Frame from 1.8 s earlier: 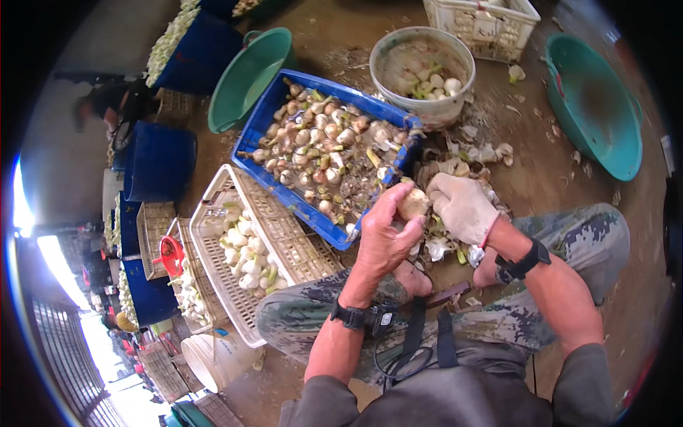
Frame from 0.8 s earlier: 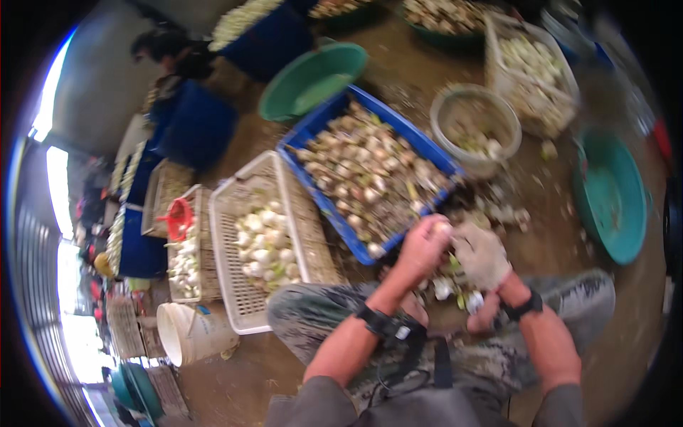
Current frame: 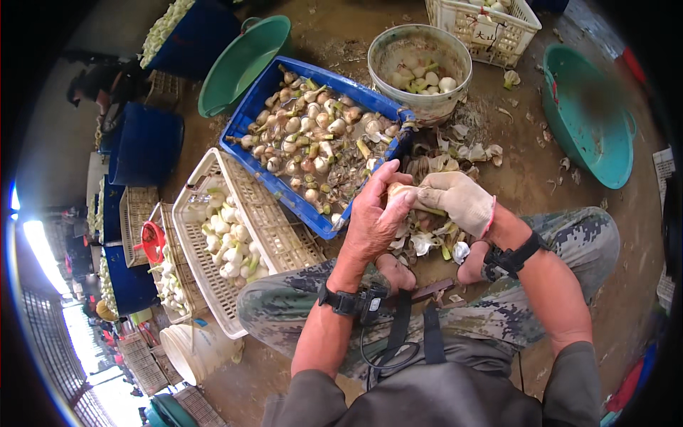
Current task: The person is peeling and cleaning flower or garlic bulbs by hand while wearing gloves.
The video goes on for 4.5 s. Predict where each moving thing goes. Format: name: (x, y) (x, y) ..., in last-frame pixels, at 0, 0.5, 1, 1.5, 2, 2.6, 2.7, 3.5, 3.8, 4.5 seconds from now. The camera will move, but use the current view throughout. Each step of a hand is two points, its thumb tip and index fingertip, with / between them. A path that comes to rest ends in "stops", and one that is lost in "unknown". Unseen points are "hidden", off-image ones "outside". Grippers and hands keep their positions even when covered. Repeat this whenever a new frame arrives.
garlic bulb with green stem: (402, 196) (404, 179) (349, 170) (407, 56) hidden hidden hidden hidden hidden hidden
garlic bulb: hidden hidden hidden hidden hidden (382, 201) (398, 198) (392, 183) (400, 188) (400, 187)
left hand: (408, 192)/(397, 164) (410, 187)/(393, 175) (324, 166)/(344, 163) (365, 116)/(363, 125) (358, 149)/(353, 148) (369, 176)/(375, 181) (362, 178)/(365, 184) (389, 185)/(385, 174) (403, 191)/(393, 178) (388, 180)/(398, 177)
right hand: (415, 192)/(414, 204) (417, 180)/(411, 195) (429, 231)/(436, 219) (428, 250)/(428, 244) (420, 246)/(423, 241) (399, 200)/(392, 184) (406, 195)/(400, 188) (413, 191)/(414, 184) (418, 191)/(419, 190) (424, 185)/(422, 183)

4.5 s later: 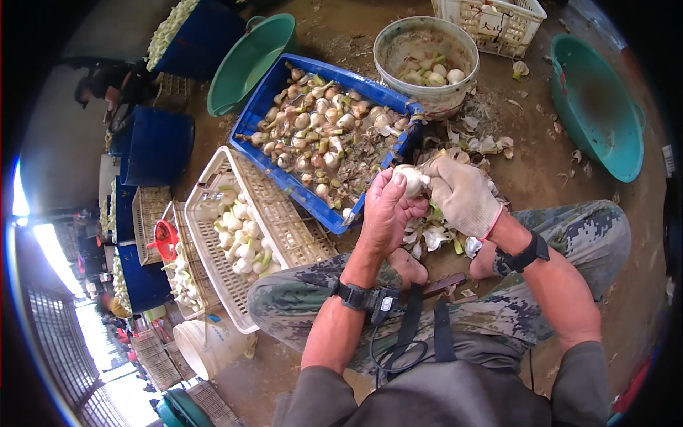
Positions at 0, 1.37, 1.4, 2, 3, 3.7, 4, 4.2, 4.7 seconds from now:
garlic bulb: (409, 181) (400, 179) (395, 180) (293, 180) hidden hidden hidden hidden hidden
garlic bulb: hidden hidden hidden hidden (350, 150) (402, 182) (402, 193) (404, 195) (410, 196)
left hand: (396, 175)/(407, 171) (411, 182)/(395, 169) (404, 179)/(391, 170) (274, 181)/(286, 170) (327, 155)/(334, 156) (409, 195)/(402, 172) (407, 202)/(405, 185) (409, 203)/(404, 185) (416, 206)/(406, 183)
right hand: (432, 179)/(431, 177) (423, 183)/(416, 190) (421, 185)/(416, 193) (441, 207)/(449, 200) (425, 210)/(432, 204) (416, 184)/(409, 174) (421, 191)/(418, 186) (421, 191)/(420, 189) (428, 189)/(425, 186)

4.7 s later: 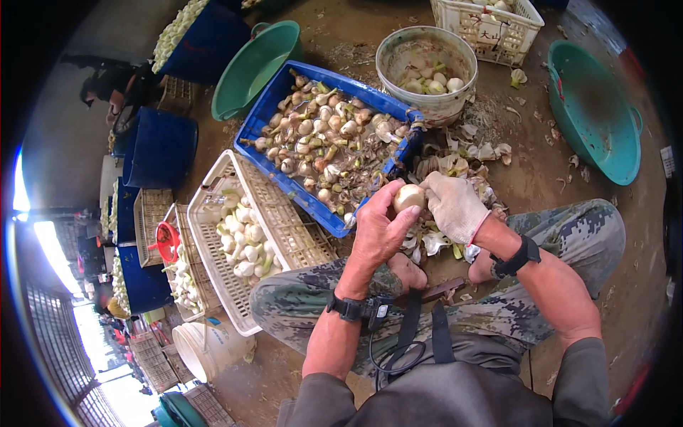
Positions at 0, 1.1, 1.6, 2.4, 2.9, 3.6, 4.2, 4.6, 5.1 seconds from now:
garlic bulb: (410, 200) (406, 204) (407, 182) hidden hidden hidden hidden hidden hidden
garlic bulb: hidden hidden hidden hidden hidden (390, 184) (401, 215) (404, 218) (407, 221)
left hand: (416, 209)/(407, 186) (394, 189)/(402, 186) (402, 191)/(386, 170) (263, 183)/(274, 180) (330, 162)/(322, 160) (379, 153)/(387, 165) (391, 183)/(396, 197) (395, 185)/(399, 201) (397, 191)/(400, 203)
right hand: (427, 193)/(424, 190) (415, 205)/(419, 195) (429, 176)/(418, 187) (435, 229)/(443, 223) (423, 248)/(430, 244) (421, 180)/(417, 170) (419, 205)/(421, 203) (420, 214)/(426, 210) (425, 224)/(427, 216)

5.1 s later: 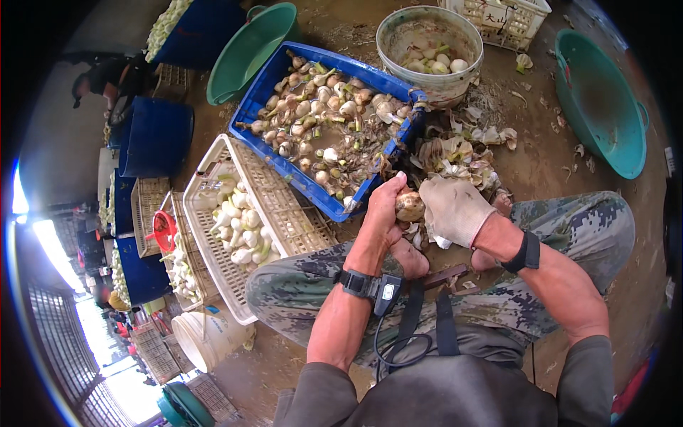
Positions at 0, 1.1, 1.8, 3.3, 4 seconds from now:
garlic bulb: (410, 206) (411, 197) (424, 186) (379, 176) (318, 165)
left hand: (399, 174)/(403, 186) (375, 160)/(411, 177) (427, 198)/(415, 158) (354, 153)/(383, 157) (297, 166)/(310, 153)
right hand: (429, 209)/(431, 200) (428, 205)/(431, 195) (438, 167)/(442, 176) (404, 187)/(402, 151) (422, 196)/(422, 192)

